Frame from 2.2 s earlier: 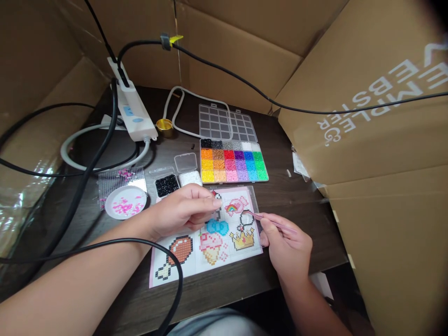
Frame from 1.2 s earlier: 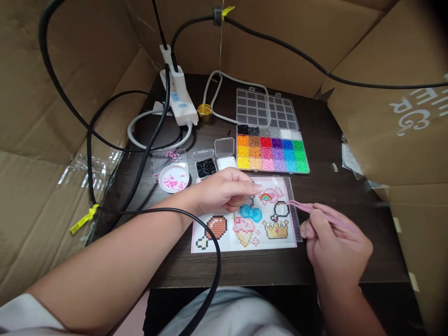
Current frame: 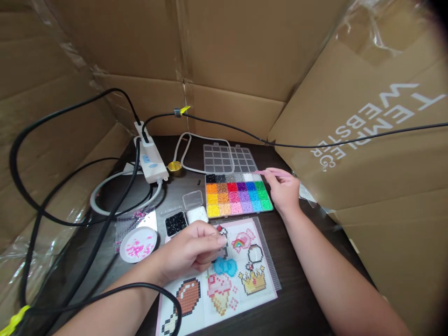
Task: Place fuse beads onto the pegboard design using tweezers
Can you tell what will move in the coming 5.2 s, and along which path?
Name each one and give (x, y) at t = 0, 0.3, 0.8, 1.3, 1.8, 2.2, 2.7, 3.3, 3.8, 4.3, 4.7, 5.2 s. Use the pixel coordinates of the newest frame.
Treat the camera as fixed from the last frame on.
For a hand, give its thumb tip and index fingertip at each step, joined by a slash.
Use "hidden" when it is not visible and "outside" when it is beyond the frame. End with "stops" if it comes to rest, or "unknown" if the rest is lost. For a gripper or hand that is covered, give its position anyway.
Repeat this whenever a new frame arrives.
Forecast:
pink tweezers: (273, 174) (274, 177) (264, 187) (224, 213) (223, 213) (223, 215) (223, 215) (223, 215) (222, 215) (222, 216) (228, 211) (289, 215)
left hand: (226, 240)/(198, 252) (228, 240)/(199, 254) (232, 252)/(202, 264) (237, 278)/(200, 276) (238, 274)/(200, 271) (238, 275)/(201, 273) (239, 276)/(201, 272) (238, 277)/(202, 274) (239, 277)/(202, 274) (239, 279)/(202, 272) (241, 281)/(203, 274) (239, 276)/(203, 273)
right hand: (265, 170)/(263, 173) (267, 173)/(266, 175) (255, 184)/(254, 184) (213, 215)/(213, 214) (214, 214)/(213, 215) (215, 215)/(215, 217) (214, 215)/(213, 216) (214, 215)/(214, 217) (212, 217)/(212, 217) (213, 217)/(213, 217) (219, 212)/(219, 213) (279, 207)/(280, 210)

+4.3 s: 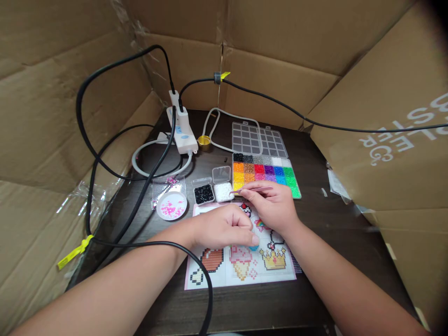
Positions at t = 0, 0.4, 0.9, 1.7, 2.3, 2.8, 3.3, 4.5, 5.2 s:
pink tweezers: (251, 190) (258, 187) (340, 195) (316, 244) (313, 242) (315, 243) (315, 242) (256, 180) (250, 189)
left hand: (270, 249)/(230, 237) (272, 250)/(231, 238) (268, 247)/(231, 237) (263, 238)/(232, 239) (262, 236)/(233, 240) (263, 237)/(233, 239) (263, 237)/(233, 239) (268, 248)/(228, 236) (267, 244)/(229, 237)
right hand: (241, 190)/(241, 191) (248, 186)/(248, 187) (328, 186)/(328, 190) (304, 237)/(302, 236) (303, 233)/(300, 232) (302, 236)/(299, 233) (303, 235)/(299, 232) (245, 180)/(245, 180) (241, 188)/(240, 189)

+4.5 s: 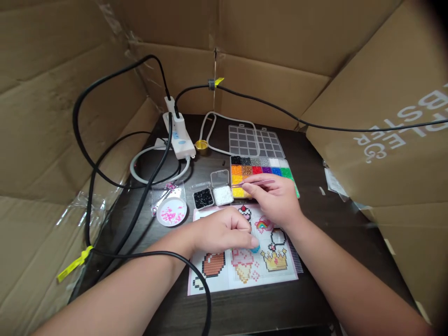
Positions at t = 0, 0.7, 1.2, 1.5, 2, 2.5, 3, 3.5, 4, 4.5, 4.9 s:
pink tweezers: (253, 183) (249, 192) (248, 194) (248, 194) (253, 189) (321, 232) (313, 239) (311, 238) (315, 238) (332, 238) (329, 233)
right hand: (243, 183)/(242, 183) (239, 192)/(239, 193) (238, 194)/(238, 194) (238, 194)/(238, 193) (244, 189)/(244, 190) (309, 227)/(309, 226) (301, 235)/(299, 233) (301, 234)/(298, 233) (305, 233)/(304, 231) (331, 233)/(323, 230) (325, 226)/(320, 227)

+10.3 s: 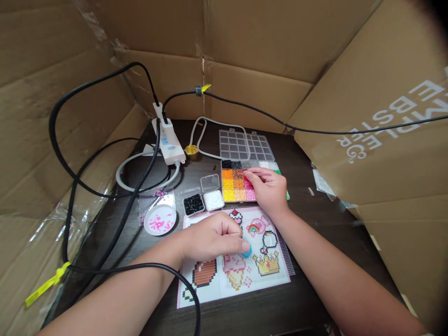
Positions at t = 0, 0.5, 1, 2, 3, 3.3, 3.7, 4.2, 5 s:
pink tweezers: (258, 174) (264, 173) (309, 212) (304, 232) (303, 233) (303, 231) (307, 222) (281, 173) (240, 191)
left hand: (258, 251)/(219, 245) (257, 255)/(220, 246) (252, 239)/(221, 244) (255, 238)/(220, 243) (253, 241)/(221, 243) (254, 241)/(220, 242) (254, 241)/(221, 245) (249, 240)/(218, 244) (251, 255)/(219, 245)
right hand: (246, 172)/(244, 174) (252, 169)/(251, 171) (295, 209)/(292, 207) (292, 231)/(289, 231) (293, 233)/(291, 232) (294, 231)/(291, 231) (301, 223)/(301, 220) (270, 168)/(267, 169) (230, 193)/(228, 193)

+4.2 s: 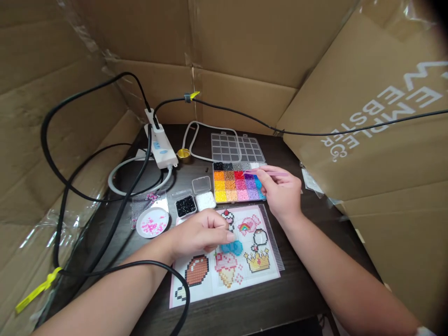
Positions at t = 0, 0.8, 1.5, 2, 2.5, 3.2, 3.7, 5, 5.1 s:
pink tweezers: (267, 174) (229, 192) (225, 195) (225, 196) (225, 196) (226, 196) (226, 197) (298, 214) (304, 230)
left hand: (237, 239)/(208, 244) (239, 252)/(209, 245) (237, 252)/(209, 245) (237, 252)/(209, 244) (238, 252)/(209, 245) (236, 253)/(211, 245) (237, 253)/(210, 245) (237, 250)/(210, 245) (239, 249)/(210, 245)
right hand: (257, 169)/(255, 171) (220, 195)/(217, 194) (216, 197)/(215, 196) (217, 198)/(215, 197) (217, 198)/(216, 198) (217, 198)/(217, 198) (218, 199)/(217, 199) (287, 214)/(290, 213) (294, 230)/(297, 226)

